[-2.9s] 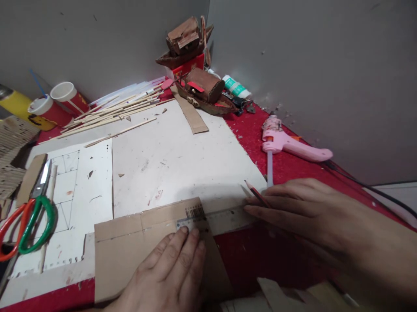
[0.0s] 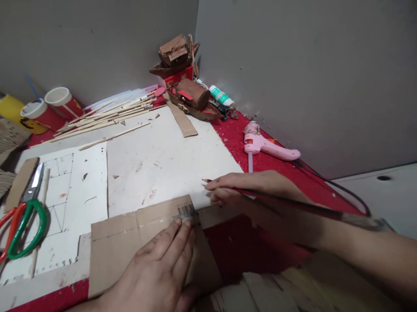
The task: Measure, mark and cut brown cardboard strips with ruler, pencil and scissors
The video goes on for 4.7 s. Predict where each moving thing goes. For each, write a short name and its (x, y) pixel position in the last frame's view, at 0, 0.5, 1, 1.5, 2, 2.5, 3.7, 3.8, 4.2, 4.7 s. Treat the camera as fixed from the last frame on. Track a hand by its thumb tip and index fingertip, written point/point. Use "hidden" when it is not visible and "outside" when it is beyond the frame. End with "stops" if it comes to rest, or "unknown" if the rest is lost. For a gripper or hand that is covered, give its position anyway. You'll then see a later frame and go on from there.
brown cardboard piece with barcode: (147, 246) (148, 251) (149, 252) (151, 276) outside hidden (19, 295) (2, 302) (4, 274) (7, 277)
clear plastic ruler: (216, 213) hidden (225, 250) (174, 214) hidden hidden hidden hidden hidden hidden
red pencil: (280, 200) (263, 235) (232, 247) (191, 204) (141, 274) hidden (150, 274) (112, 249) stops
left hand: (195, 279)/(196, 235) (200, 288)/(197, 240) (201, 289)/(201, 250) (75, 271)/(85, 245) outside/(71, 287) outside/(32, 253) (39, 253)/(80, 220) (29, 256)/(74, 221) (28, 247)/(66, 216) (41, 232)/(69, 213)
right hand: (216, 194)/(208, 205) (215, 212)/(196, 205) (220, 230)/(198, 219) (186, 189)/(171, 170) (151, 245)/(138, 235) (72, 275)/(103, 210) (141, 208)/(127, 197) (143, 208)/(126, 198) (141, 209)/(123, 190) (109, 252)/(124, 246)

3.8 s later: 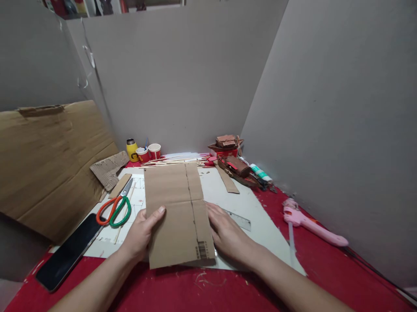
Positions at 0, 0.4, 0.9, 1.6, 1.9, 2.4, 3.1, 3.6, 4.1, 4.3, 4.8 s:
brown cardboard piece with barcode: (177, 211) (174, 205) (175, 206) (187, 188) (188, 187) (199, 181) (169, 170) (164, 171) (163, 173) (169, 175) (182, 183)
clear plastic ruler: (233, 218) (233, 218) (233, 218) (233, 218) (233, 218) (233, 218) (214, 205) (209, 207) (234, 195) (213, 208) (191, 213)
left hand: (168, 207)/(171, 207) (165, 204)/(166, 203) (164, 203)/(165, 203) (176, 218)/(181, 218) (178, 222)/(182, 216) (183, 228)/(187, 224) (166, 201)/(162, 193) (158, 197)/(156, 189) (159, 200)/(154, 187) (164, 206)/(159, 190) (171, 217)/(170, 202)
right hand: (203, 222)/(191, 211) (202, 222)/(193, 204) (199, 223)/(196, 233) (208, 213)/(205, 223) (208, 211)/(204, 221) (213, 205)/(207, 215) (223, 215)/(217, 205) (235, 219)/(228, 215) (248, 215)/(236, 199) (233, 222)/(218, 198) (215, 219)/(194, 207)

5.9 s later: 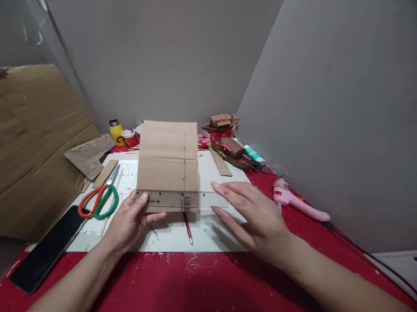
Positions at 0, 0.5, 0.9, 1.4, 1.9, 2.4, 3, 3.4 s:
brown cardboard piece with barcode: (169, 165) (170, 165) (177, 169) (179, 169) (177, 172) (176, 172) (109, 143) (111, 145)
clear plastic ruler: (182, 199) (186, 201) (193, 209) (198, 211) (196, 211) (192, 209) (205, 177) (163, 194)
left hand: (151, 193)/(151, 189) (152, 195)/(153, 186) (159, 199)/(159, 185) (159, 200)/(160, 189) (159, 201)/(159, 190) (160, 202)/(157, 185) (112, 175)/(107, 163) (114, 173)/(108, 161)
right hand: (218, 206)/(210, 189) (205, 215)/(198, 217) (213, 206)/(204, 223) (212, 208)/(203, 227) (209, 208)/(201, 227) (210, 209)/(201, 223) (214, 174)/(208, 178) (239, 199)/(231, 195)

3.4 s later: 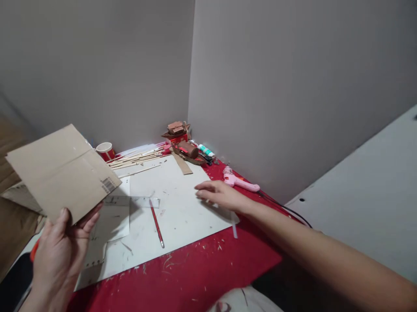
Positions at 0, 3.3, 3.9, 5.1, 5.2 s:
brown cardboard piece with barcode: (65, 173) outside (18, 177) (137, 175) (137, 176)
scissors with orange and green handles: (35, 251) hidden (139, 189) (200, 175) (200, 174)
left hand: (72, 202)/(64, 191) outside (33, 227)/(36, 207) (130, 246)/(134, 221) (146, 242)/(147, 229)

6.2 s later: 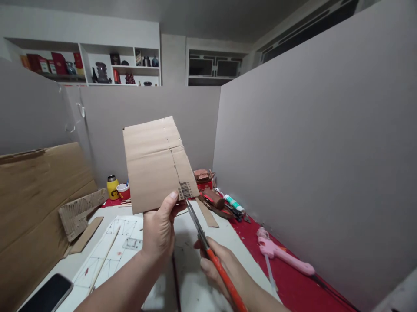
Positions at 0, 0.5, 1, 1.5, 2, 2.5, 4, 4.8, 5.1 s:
brown cardboard piece with barcode: (158, 163) (170, 173) (173, 177) (172, 177) (172, 178) (173, 177) (179, 170) (175, 176) (176, 176)
scissors with orange and green handles: (205, 245) (210, 244) (211, 245) (210, 244) (210, 243) (211, 244) (216, 237) stops
left hand: (177, 191)/(172, 189) (186, 198)/(184, 195) (189, 201)/(187, 200) (189, 203)/(189, 204) (189, 205)/(191, 210) (190, 206)/(192, 209) (176, 196)/(171, 190) (177, 192)/(171, 183) (178, 192)/(172, 184)
right hand: (196, 258)/(195, 255) (207, 255)/(195, 256) (205, 253)/(196, 257) (207, 251)/(200, 258) (207, 245)/(199, 263) (208, 247)/(199, 266) (212, 239)/(208, 266) (210, 242)/(210, 267) (213, 242)/(212, 267)

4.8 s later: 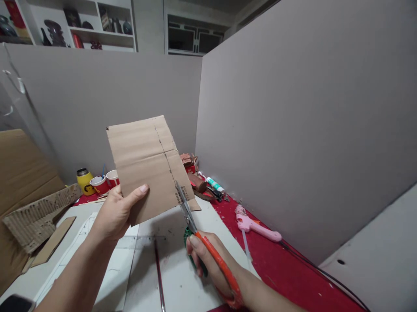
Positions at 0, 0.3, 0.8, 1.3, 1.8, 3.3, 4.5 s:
brown cardboard piece with barcode: (148, 166) (149, 166) (150, 167) (149, 167) (152, 170) (154, 177) (152, 178)
left hand: (150, 186)/(145, 175) (151, 185)/(146, 175) (152, 185)/(147, 178) (153, 185)/(147, 178) (155, 189)/(151, 180) (162, 191)/(151, 176) (159, 191)/(147, 175)
right hand: (190, 235)/(191, 257) (192, 235)/(193, 258) (192, 236)/(196, 259) (192, 233)/(193, 259) (191, 229)/(192, 256) (197, 233)/(200, 260) (199, 232)/(196, 254)

